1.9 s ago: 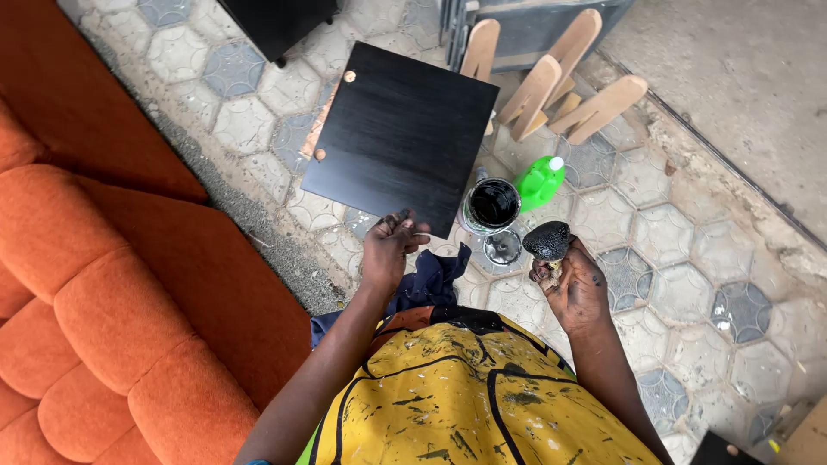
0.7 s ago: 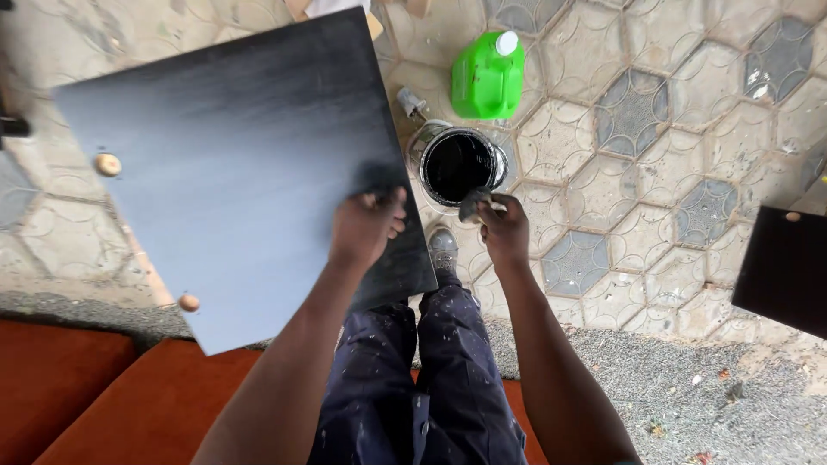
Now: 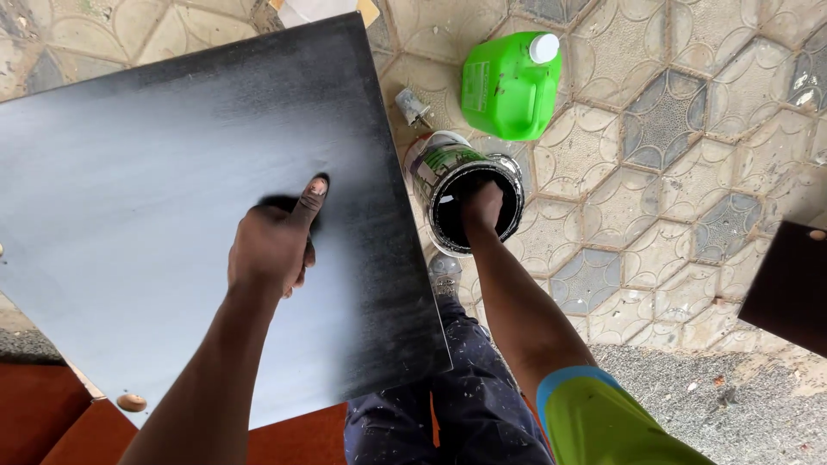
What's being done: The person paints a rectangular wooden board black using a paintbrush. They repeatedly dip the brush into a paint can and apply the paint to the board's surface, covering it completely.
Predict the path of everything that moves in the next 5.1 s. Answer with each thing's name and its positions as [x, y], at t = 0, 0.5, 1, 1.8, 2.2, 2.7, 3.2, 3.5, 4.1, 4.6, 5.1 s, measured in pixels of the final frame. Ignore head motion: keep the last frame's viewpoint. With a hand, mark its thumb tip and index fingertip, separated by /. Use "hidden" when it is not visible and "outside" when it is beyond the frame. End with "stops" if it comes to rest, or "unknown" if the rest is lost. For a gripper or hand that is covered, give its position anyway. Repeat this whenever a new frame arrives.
round paint-soaked sponge applicator: [469, 207] [467, 209] [458, 220] [459, 220] [465, 213] [443, 277] [464, 348] [437, 244] outside [368, 39] [396, 159]
left hand: [320, 183]/[317, 245] [314, 182]/[311, 255] [316, 180]/[315, 249] [319, 175]/[316, 257] [329, 173]/[322, 250] [346, 187]/[326, 242] [342, 183]/[314, 241] [343, 177]/[319, 237] [334, 174]/[314, 251] [336, 177]/[314, 249] [325, 179]/[317, 246]
right hand: [478, 200]/[473, 206] [464, 218]/[472, 209] [468, 194]/[466, 212] [460, 197]/[459, 210] [473, 223]/[454, 182] [444, 291]/[444, 268] [476, 346]/[473, 342] [451, 241]/[443, 235] outside [373, 37]/[346, 21] [396, 153]/[374, 132]

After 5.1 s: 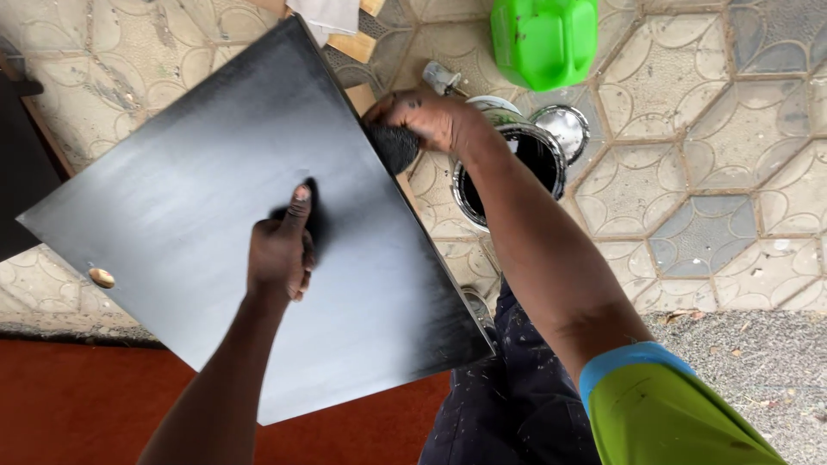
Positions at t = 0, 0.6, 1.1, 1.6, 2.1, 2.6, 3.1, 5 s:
round paint-soaked sponge applicator: [392, 146] [512, 343] [507, 345] [337, 96] [402, 216] [504, 398] [407, 221] hidden
left hand: [304, 186]/[309, 251] [303, 184]/[305, 254] [294, 189]/[300, 250] [268, 191]/[283, 256] [273, 197]/[291, 264] [294, 213]/[307, 269] [296, 206]/[321, 249] [241, 231]/[277, 243]
right hand: [388, 140]/[365, 123] [509, 336]/[488, 314] [511, 337]/[517, 339] [339, 70]/[355, 59] [403, 228]/[407, 215] [516, 405]/[502, 409] [421, 226]/[409, 232] unknown

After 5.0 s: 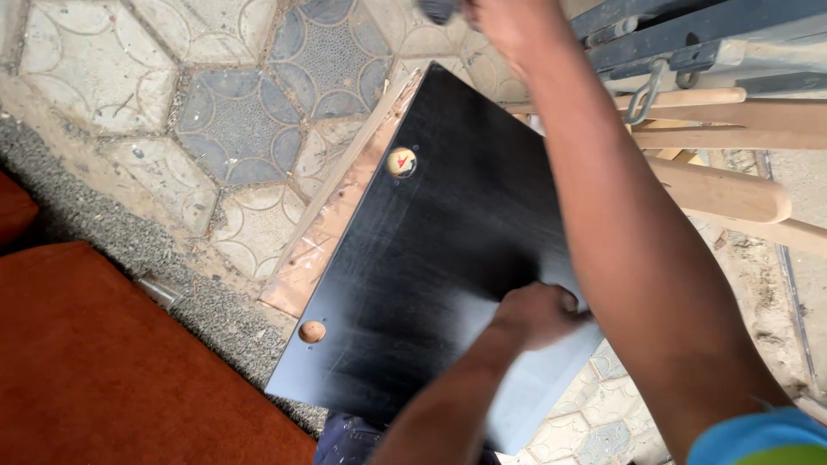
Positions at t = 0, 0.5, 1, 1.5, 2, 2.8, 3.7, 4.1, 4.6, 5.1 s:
round paint-soaked sponge applicator: hidden [573, 229] [506, 53] [663, 243] [633, 125] [486, 82] [633, 234] [670, 277] [577, 378] [499, 388]
left hand: [585, 311]/[560, 322] [387, 162]/[369, 168] [492, 184]/[469, 211] [576, 196]/[533, 244] [581, 192]/[538, 254] [563, 194]/[514, 239] [567, 197]/[527, 242] [562, 196]/[525, 245] [581, 219]/[540, 259] [519, 271]/[495, 308]

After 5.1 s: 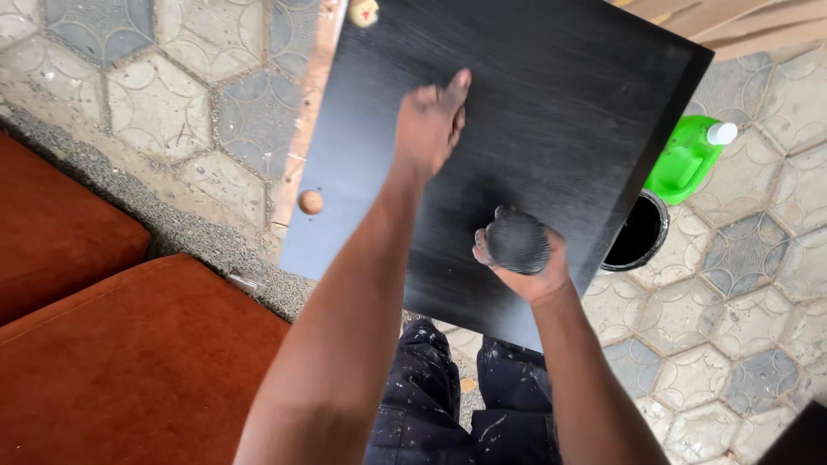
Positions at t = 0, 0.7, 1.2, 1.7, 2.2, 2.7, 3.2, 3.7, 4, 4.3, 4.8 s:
black rectangular wooden board: [488, 152] [488, 152] [488, 152] [494, 149] [418, 187] [454, 173] [524, 183] stops
round paint-soaked sponge applicator: [517, 243] [499, 230] [495, 231] [479, 233] [467, 234] [581, 284] [603, 225] [594, 221] [594, 242] [607, 262] [618, 250]
left hand: [467, 81]/[457, 130] [405, 151]/[418, 219] [412, 157]/[420, 217] [305, 198]/[299, 202] [354, 331]/[365, 339] [501, 321]/[507, 332] [620, 294]/[591, 280] [601, 261]/[579, 258] [570, 259]/[572, 263] [558, 259]/[568, 263] [556, 262]/[571, 262]
right hand: [530, 222]/[507, 219] [513, 217]/[481, 216] [494, 216]/[476, 217] [490, 227]/[474, 225] [475, 217]/[469, 210] [595, 289]/[599, 260] [605, 223]/[608, 217] [594, 223]/[599, 225] [594, 237]/[597, 230] [603, 256]/[602, 254] [619, 246]/[621, 241]

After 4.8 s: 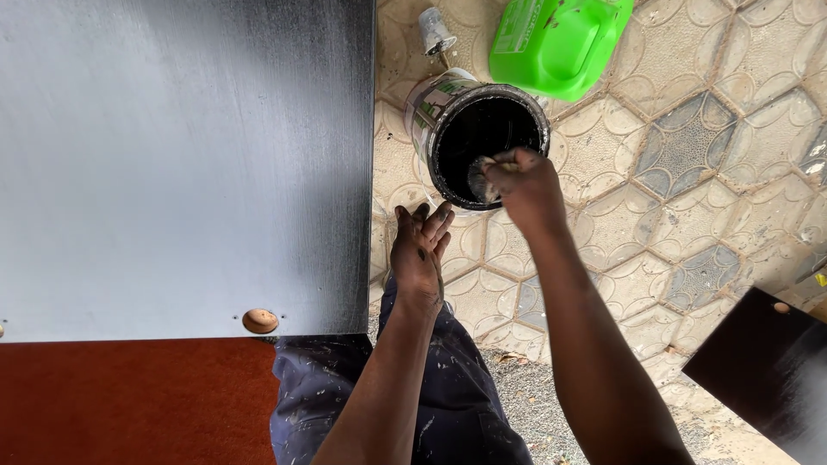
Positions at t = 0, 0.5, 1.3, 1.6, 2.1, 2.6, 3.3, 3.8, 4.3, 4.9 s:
round paint-soaked sponge applicator: [483, 178] [491, 186] [485, 244] [415, 305] [392, 187] [390, 307] outside [391, 103] [387, 353] [362, 24]
left hand: [395, 210]/[431, 203] [396, 210]/[428, 204] [417, 278]/[433, 280] [257, 45]/[237, 154] outside/[225, 142] [216, 13]/[221, 154] outside/[186, 117] outside/[219, 125] [210, 3]/[216, 140] outside/[212, 122]
right hand: [482, 173]/[487, 165] [494, 177]/[492, 178] [494, 255]/[489, 218] [422, 306]/[418, 290] [389, 205]/[387, 172] [411, 301]/[402, 293] outside [389, 106]/[383, 74] [392, 364]/[389, 352] [375, 80]/[363, 47]

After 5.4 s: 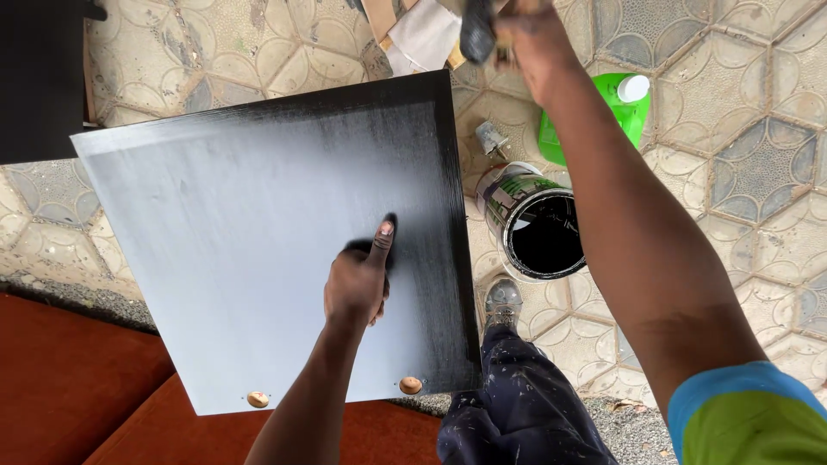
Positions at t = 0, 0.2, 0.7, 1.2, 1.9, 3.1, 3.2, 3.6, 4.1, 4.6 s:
round paint-soaked sponge applicator: [479, 31] [469, 81] [475, 225] [497, 371] [547, 258] [555, 242] [553, 245] [567, 247] [560, 244] [540, 292]
left hand: [390, 217]/[375, 282] [390, 214]/[371, 274] [386, 220]/[392, 282] [385, 245]/[374, 302] [516, 381]/[518, 399] [517, 300]/[523, 285] [519, 298]/[523, 283] [517, 293]/[525, 274] [515, 291]/[524, 272] [522, 388]/[536, 394]
right hand: [496, 33]/[493, 29] [486, 91]/[466, 66] [476, 228]/[454, 213] [502, 368]/[494, 368] [546, 261]/[548, 248] [551, 232]/[554, 230] [552, 238]/[547, 231] [548, 242]/[549, 241] [550, 238]/[552, 234] [539, 291]/[516, 269]

